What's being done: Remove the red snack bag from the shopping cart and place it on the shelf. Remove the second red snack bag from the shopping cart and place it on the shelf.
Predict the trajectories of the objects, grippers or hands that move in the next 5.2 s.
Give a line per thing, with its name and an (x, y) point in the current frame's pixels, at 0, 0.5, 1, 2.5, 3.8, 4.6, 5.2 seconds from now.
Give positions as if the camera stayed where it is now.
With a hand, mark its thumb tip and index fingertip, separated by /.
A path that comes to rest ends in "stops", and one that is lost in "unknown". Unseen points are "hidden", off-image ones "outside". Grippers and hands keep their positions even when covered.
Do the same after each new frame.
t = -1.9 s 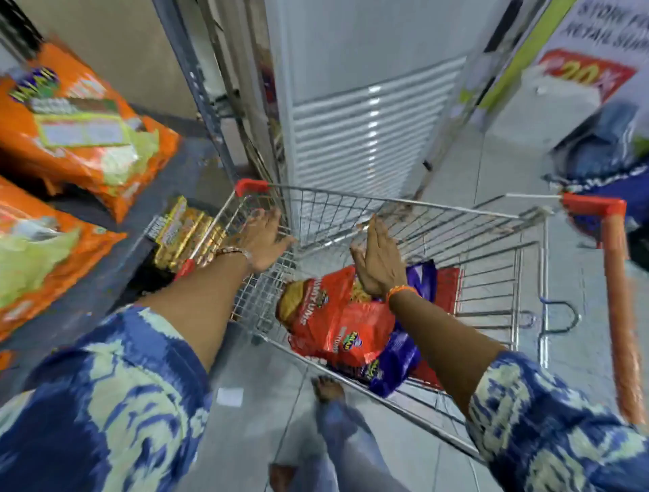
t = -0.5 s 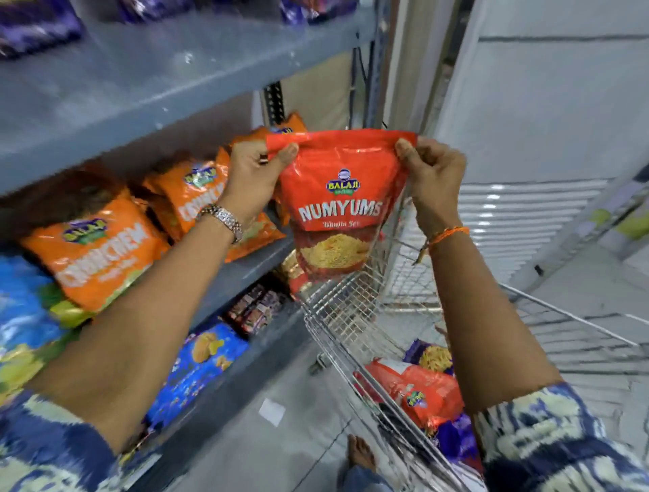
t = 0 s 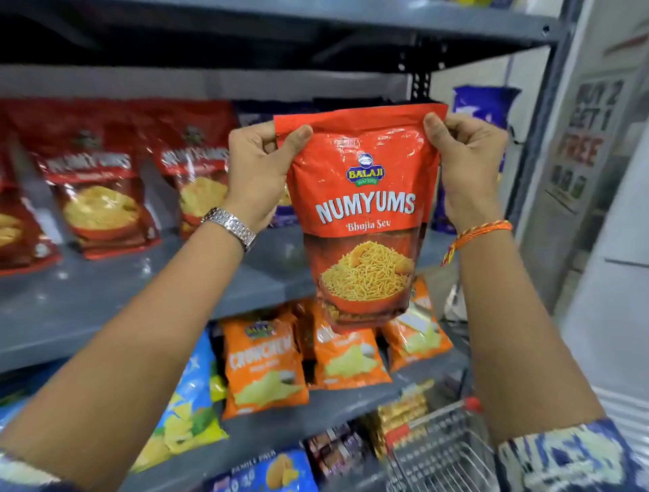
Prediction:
red Numyums snack bag: (365, 215) (209, 168) (173, 179) hidden hidden (149, 185) (149, 185)
red Numyums snack bag: outside outside outside outside (520, 480) (261, 195) (41, 200)
left hand: (305, 128)/(309, 129) (130, 67)/(132, 66) (100, 95)/(90, 101) (493, 471)/(479, 440) (510, 432)/(502, 421) (159, 52)/(161, 41) outside
right hand: (417, 115)/(414, 124) (253, 66)/(254, 72) (206, 94)/(209, 92) outside outside (270, 271)/(284, 222) (39, 258)/(85, 194)

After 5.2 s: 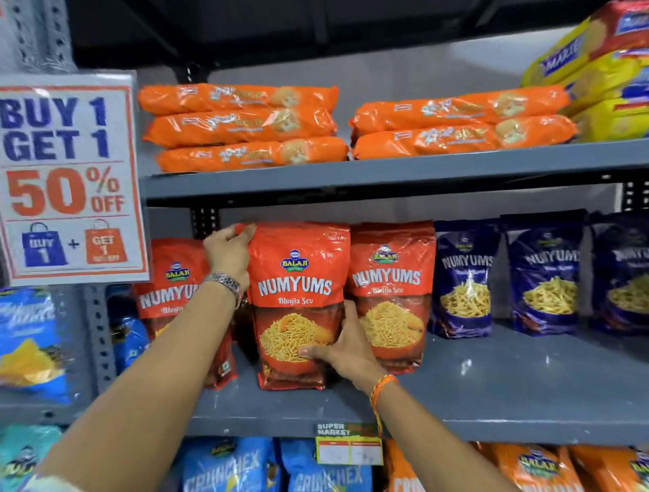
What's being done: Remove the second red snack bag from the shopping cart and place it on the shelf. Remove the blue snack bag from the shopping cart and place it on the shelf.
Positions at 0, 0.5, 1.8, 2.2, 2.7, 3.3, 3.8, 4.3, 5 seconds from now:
red Numyums snack bag: (296, 304) (288, 300) hidden hidden hidden hidden hidden (331, 304) (331, 304)
blue Numyums snack bag: hidden hidden hidden hidden hidden hidden outside (568, 311) (443, 291)
left hand: (256, 226)/(254, 229) (246, 231)/(263, 221) outside unknown

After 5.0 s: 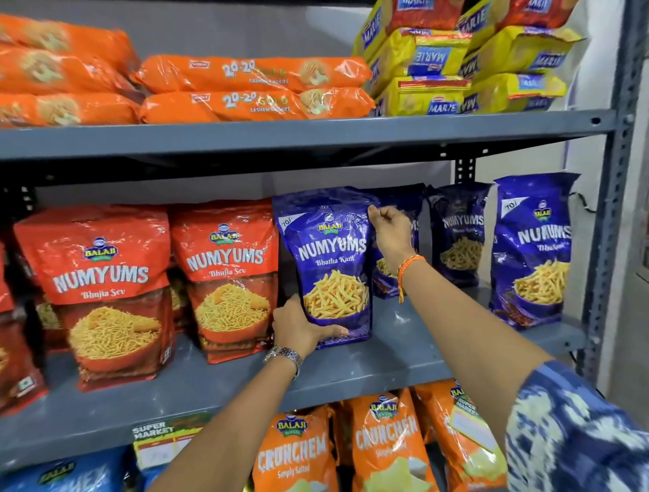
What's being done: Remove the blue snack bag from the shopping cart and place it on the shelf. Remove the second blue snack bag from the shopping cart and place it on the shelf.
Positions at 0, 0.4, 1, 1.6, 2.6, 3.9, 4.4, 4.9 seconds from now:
blue Numyums snack bag: (327, 266) (328, 263) (314, 280) (314, 280) (314, 280) (314, 280) (314, 280) (319, 273)
blue Numyums snack bag: outside outside outside outside outside (502, 307) (448, 264) (437, 257)
left hand: (354, 330)/(315, 307) (346, 343)/(291, 306) outside outside outside (503, 387)/(455, 352) (454, 318)/(422, 294) (356, 330)/(301, 297)
right hand: (370, 210)/(372, 222) (399, 233)/(398, 236) outside unknown

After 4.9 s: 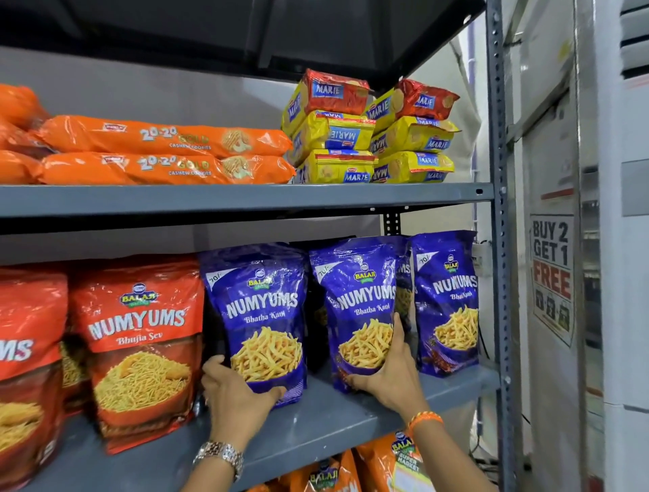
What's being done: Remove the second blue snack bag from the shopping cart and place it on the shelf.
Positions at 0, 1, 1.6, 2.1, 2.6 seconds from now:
red Numyums snack bag: (142, 350) (142, 350) (142, 350) (126, 350) (112, 364)
red Numyums snack bag: (22, 375) (22, 375) (22, 375) outside outside
left hand: (285, 393)/(227, 360) (278, 413)/(246, 373) (47, 439)/outside (15, 467)/outside outside
right hand: (345, 379)/(398, 314) (348, 385)/(401, 318) (76, 452)/(184, 345) (59, 447)/(179, 346) (31, 478)/(174, 358)

